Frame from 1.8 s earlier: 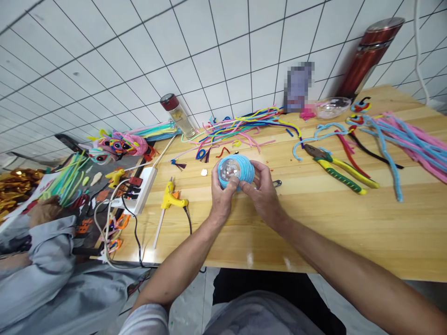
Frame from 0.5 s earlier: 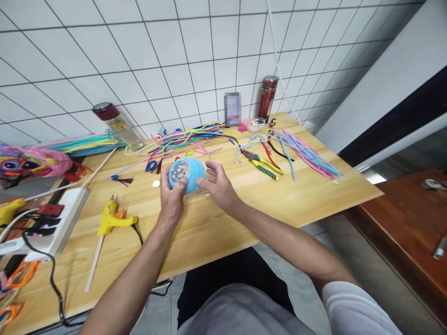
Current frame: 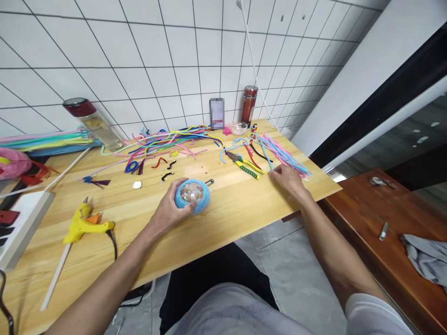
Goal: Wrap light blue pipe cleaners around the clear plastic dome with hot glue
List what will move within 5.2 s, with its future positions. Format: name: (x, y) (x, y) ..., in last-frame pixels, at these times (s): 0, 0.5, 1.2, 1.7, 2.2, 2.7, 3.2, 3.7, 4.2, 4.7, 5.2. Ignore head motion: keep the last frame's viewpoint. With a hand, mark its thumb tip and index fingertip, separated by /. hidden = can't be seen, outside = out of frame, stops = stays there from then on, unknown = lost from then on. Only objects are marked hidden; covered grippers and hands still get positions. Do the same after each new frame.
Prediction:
clear plastic dome wrapped in light blue pipe cleaners: (192, 196) (194, 195) (176, 191) stops
light blue pipe cleaner: (267, 155) (277, 158) (211, 176) (222, 174) (221, 176) stops
left hand: (195, 201)/(188, 180) (195, 204)/(188, 181) (179, 197)/(173, 177) (178, 195)/(169, 177) (179, 196)/(169, 178) stops
right hand: (272, 172)/(273, 173) (273, 160)/(270, 158) (191, 182)/(187, 184) (190, 186)/(193, 189) (188, 189)/(189, 192) (187, 190)/(188, 192) stops

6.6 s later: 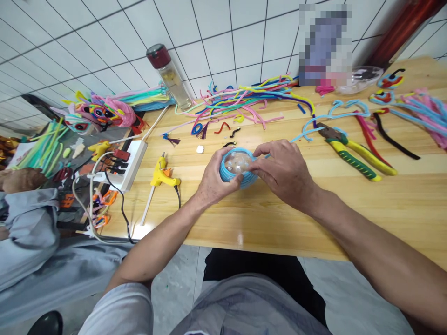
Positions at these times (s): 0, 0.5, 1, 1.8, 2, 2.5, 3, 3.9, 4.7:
light blue pipe cleaner: (296, 139) (290, 133) (288, 129) (284, 127) (279, 125) (276, 141) (267, 130) (257, 141) (254, 140)
right hand: (253, 165)/(250, 168) (257, 166)/(247, 172) (255, 165)/(247, 174) (257, 160)/(260, 160) (252, 159)/(255, 157) (287, 139)/(278, 132) (256, 154)/(253, 132) (247, 172)/(244, 170) (246, 172)/(246, 174)

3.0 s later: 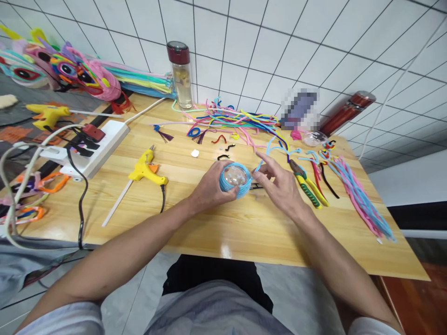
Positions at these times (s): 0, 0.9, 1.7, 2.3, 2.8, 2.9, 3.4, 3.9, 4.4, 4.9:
light blue pipe cleaner: (265, 156) (258, 163) (256, 161) (256, 159) (256, 159) (256, 159) (253, 152) (252, 152) (257, 151) (259, 154)
right hand: (253, 172)/(253, 153) (243, 186)/(243, 184) (243, 186)/(244, 187) (248, 180)/(249, 179) (249, 178)/(250, 174) (249, 177)/(250, 174) (246, 179)/(248, 175) stops

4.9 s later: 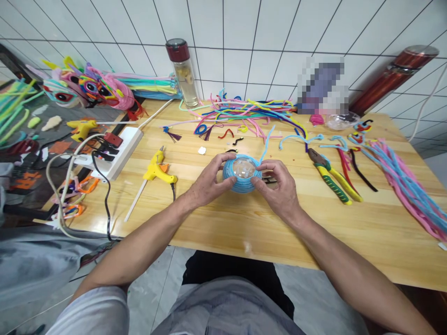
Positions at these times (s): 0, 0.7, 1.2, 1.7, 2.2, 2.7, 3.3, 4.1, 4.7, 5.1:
light blue pipe cleaner: (267, 145) (269, 146) (272, 145) (276, 147) (284, 135) (282, 137) (286, 136) (293, 137) (296, 139) (268, 138)
left hand: (237, 179)/(236, 158) (237, 177)/(237, 159) (243, 180)/(236, 159) (243, 184)/(239, 159) (247, 188)/(242, 159) (245, 184)/(240, 156) (243, 182)/(243, 156) (248, 183)/(245, 157) (250, 186)/(248, 159) (250, 186)/(249, 159)
right hand: (252, 176)/(256, 171) (251, 177)/(256, 172) (254, 176)/(254, 172) (259, 169)/(264, 170) (258, 175)/(260, 171) (257, 177)/(254, 177) (257, 176)/(253, 177) (264, 173)/(260, 174) (262, 170)/(262, 166) (261, 172)/(262, 169)

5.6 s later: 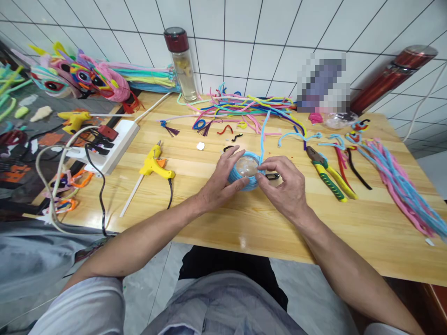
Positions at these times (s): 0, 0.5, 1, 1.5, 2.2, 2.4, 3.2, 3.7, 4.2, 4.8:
left hand: (248, 182)/(247, 152) (239, 174)/(244, 152) (242, 173)/(243, 152) (245, 176)/(242, 151) (247, 179)/(244, 152) (248, 180)/(244, 153) (242, 176)/(246, 151) (241, 173)/(246, 151) (247, 177)/(240, 148) (248, 181)/(239, 147)

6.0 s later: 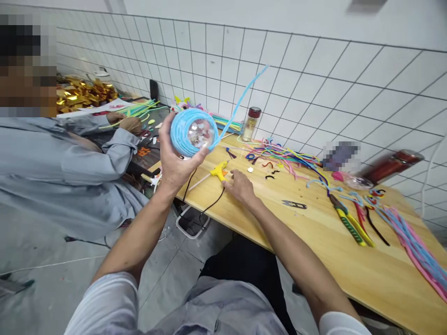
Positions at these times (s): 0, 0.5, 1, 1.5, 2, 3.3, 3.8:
clear plastic dome wrapped in light blue pipe cleaners: (194, 133) (221, 128) (259, 157) (265, 170) stops
light blue pipe cleaner: (238, 103) (252, 98) (287, 149) (299, 165) stops
yellow hot glue gun: (219, 171) (230, 179) (304, 197) (295, 200) stops
left hand: (210, 156)/(174, 115) (231, 142)/(205, 114) (263, 168)/(250, 143) (266, 184)/(257, 155) (267, 186)/(260, 158) stops
right hand: (225, 182)/(230, 175) (234, 188)/(235, 182) (292, 205)/(288, 200) (290, 206)/(286, 206) (289, 207)/(288, 210) stops

